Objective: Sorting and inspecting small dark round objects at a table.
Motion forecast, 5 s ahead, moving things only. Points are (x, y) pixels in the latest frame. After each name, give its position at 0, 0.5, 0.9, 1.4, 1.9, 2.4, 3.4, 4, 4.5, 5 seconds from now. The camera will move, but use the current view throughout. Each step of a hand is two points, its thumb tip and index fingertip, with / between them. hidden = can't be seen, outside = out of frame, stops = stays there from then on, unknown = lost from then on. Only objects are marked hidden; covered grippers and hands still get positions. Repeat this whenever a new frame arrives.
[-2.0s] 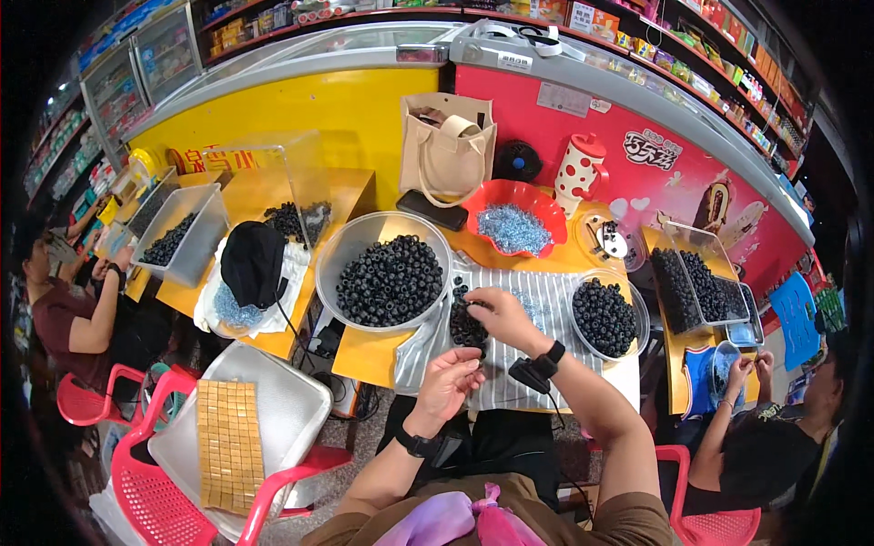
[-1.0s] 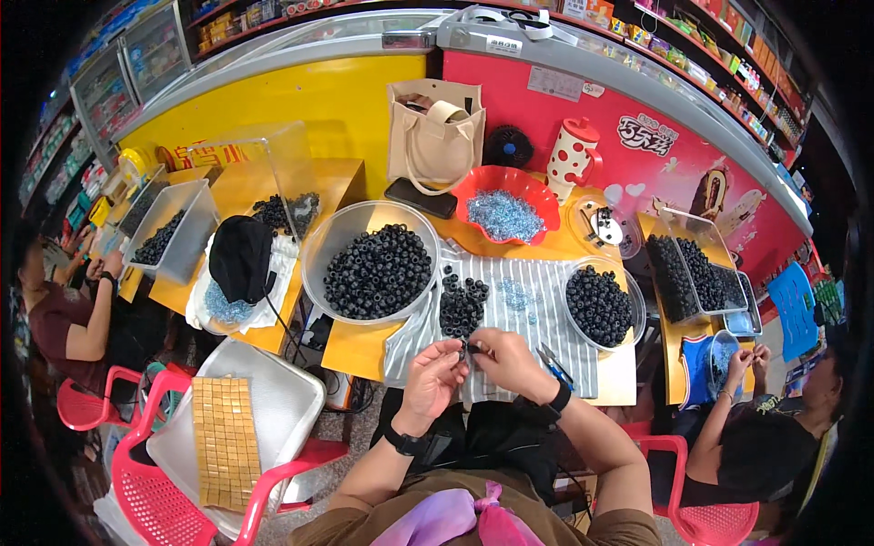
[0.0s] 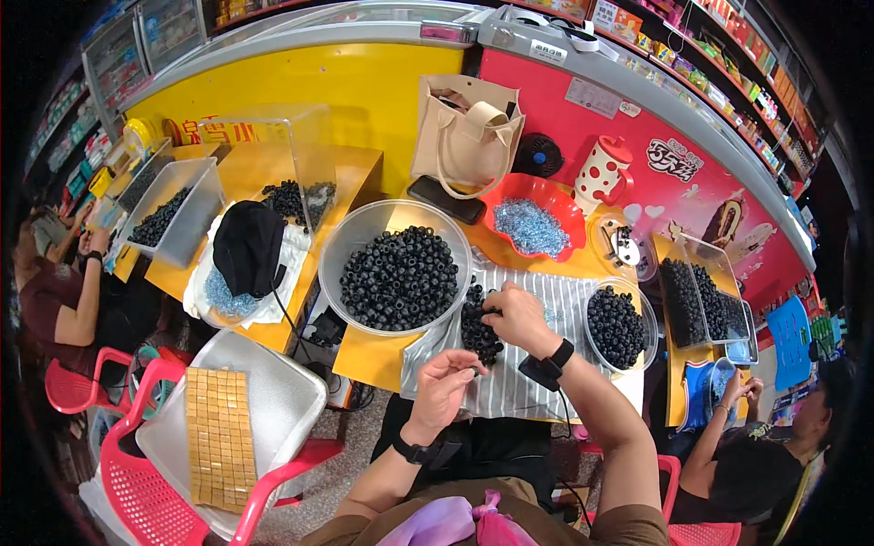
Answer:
small black plastic cap: (477, 370) (466, 379) (503, 386) (507, 385) (514, 389) (515, 392) (517, 409) (513, 415) hidden hidden
left hand: (469, 374)/(474, 358) (458, 379)/(465, 368) (496, 384)/(503, 379) (500, 385)/(508, 373) (504, 388)/(511, 378) (505, 392)/(512, 382) (512, 399)/(522, 378) (513, 408)/(523, 389) (489, 381)/(488, 369) (472, 371)/(475, 358)
right hand: (488, 320)/(489, 311) (521, 342)/(525, 339) (544, 393)/(548, 386) (526, 395)/(531, 391) (531, 394)/(529, 387) (525, 397)/(525, 393) (524, 416)/(520, 395) (517, 425)/(519, 406) (584, 378)/(591, 369) (541, 373)/(546, 367)

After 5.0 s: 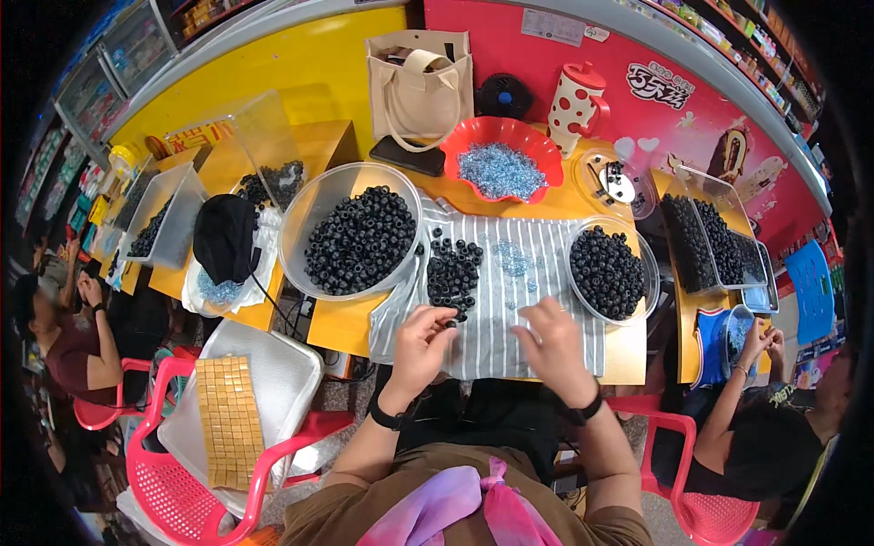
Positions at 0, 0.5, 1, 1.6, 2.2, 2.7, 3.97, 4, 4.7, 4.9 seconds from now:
small black plastic cap: (452, 324) (458, 341) (475, 355) (496, 364) (497, 365) (469, 347) (481, 331) (481, 332) (487, 337) (488, 340)
left hand: (450, 330)/(451, 316) (458, 348)/(463, 330) (469, 359)/(473, 346) (488, 369)/(495, 355) (491, 367)/(500, 354) (474, 355)/(472, 345) (473, 332)/(481, 322) (473, 333)/(481, 323) (476, 339)/(483, 328) (478, 341)/(485, 332)
right hand: (523, 329)/(527, 322) (503, 328)/(505, 328) (494, 366)/(498, 361) (498, 369)/(499, 364) (503, 365)/(507, 364) (503, 323)/(503, 317) (501, 343)/(505, 336) (501, 343)/(505, 337) (498, 348)/(502, 343) (497, 350)/(503, 346)

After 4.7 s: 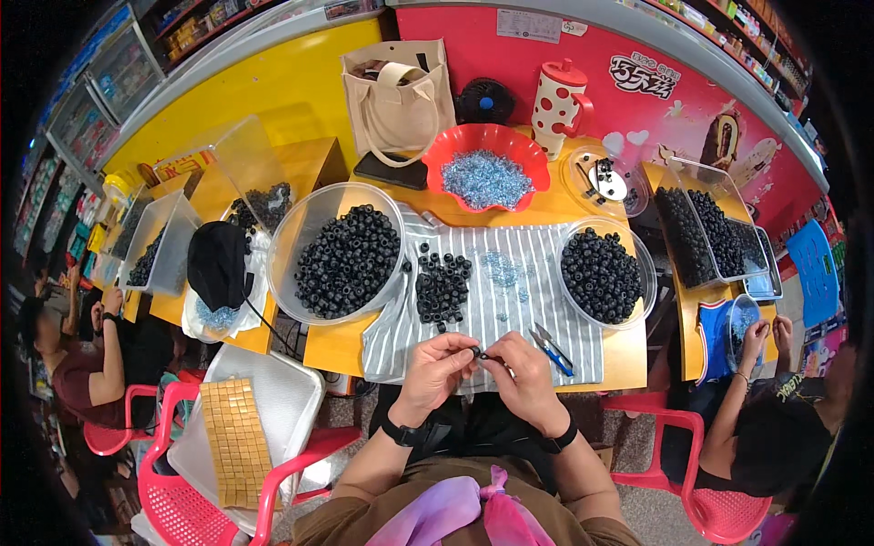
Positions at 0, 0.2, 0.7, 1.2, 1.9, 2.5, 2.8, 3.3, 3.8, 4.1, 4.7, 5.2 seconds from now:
small black plastic cap: (477, 351) (478, 354) (480, 356) (478, 358) (478, 360) (492, 372) (480, 370) (483, 374) (483, 377) (483, 377) hidden hidden
left hand: (467, 353)/(474, 341) (470, 355)/(477, 345) (472, 354)/(478, 340) (469, 360)/(476, 343) (472, 361)/(477, 353) (482, 373)/(495, 342) (476, 371)/(477, 361) (475, 370)/(476, 364) (475, 371)/(478, 346) (479, 374)/(481, 348) (480, 372)/(486, 353) (493, 399)/(495, 398)
right hand: (490, 361)/(493, 356) (488, 363)/(495, 359) (486, 366)/(481, 350) (488, 363)/(489, 352) (486, 369)/(491, 366) (493, 381)/(480, 359) (485, 384)/(480, 366) (487, 384)/(480, 356) (487, 385)/(479, 358) (488, 386)/(479, 361) (555, 338)/(559, 326) (488, 331)/(487, 316)

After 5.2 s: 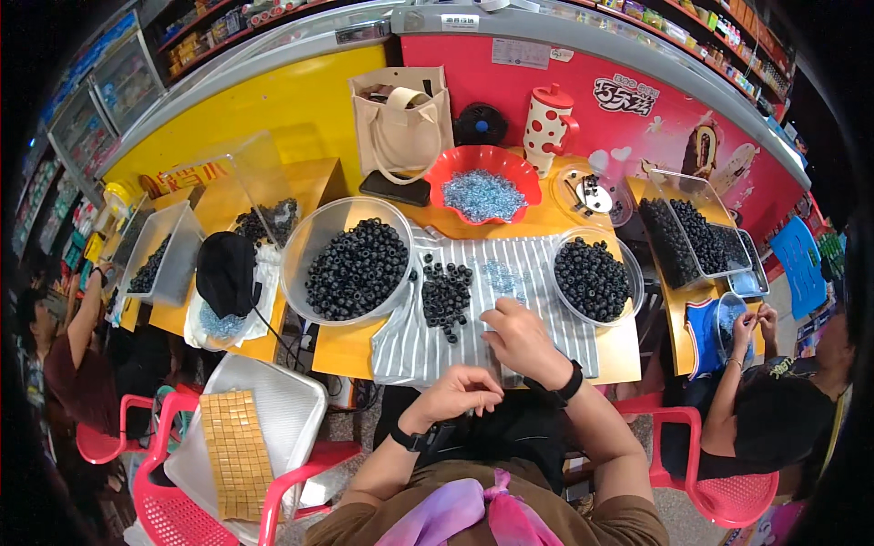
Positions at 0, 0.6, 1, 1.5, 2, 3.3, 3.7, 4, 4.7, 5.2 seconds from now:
left hand: (497, 397)/(499, 397) (477, 370)/(484, 357) (474, 360)/(479, 349) (491, 349)/(495, 341) (496, 352)/(499, 350) (498, 350)/(500, 345) (495, 351)/(497, 343) (499, 350)/(498, 344) (495, 358)/(496, 348) (494, 358)/(496, 349)
right hand: (490, 334)/(488, 320) (489, 376)/(483, 363) (516, 327)/(521, 321) (511, 351)/(515, 345) (510, 356)/(511, 352) (510, 348)/(510, 348) (508, 350)/(508, 346) (509, 353)/(509, 350) stops

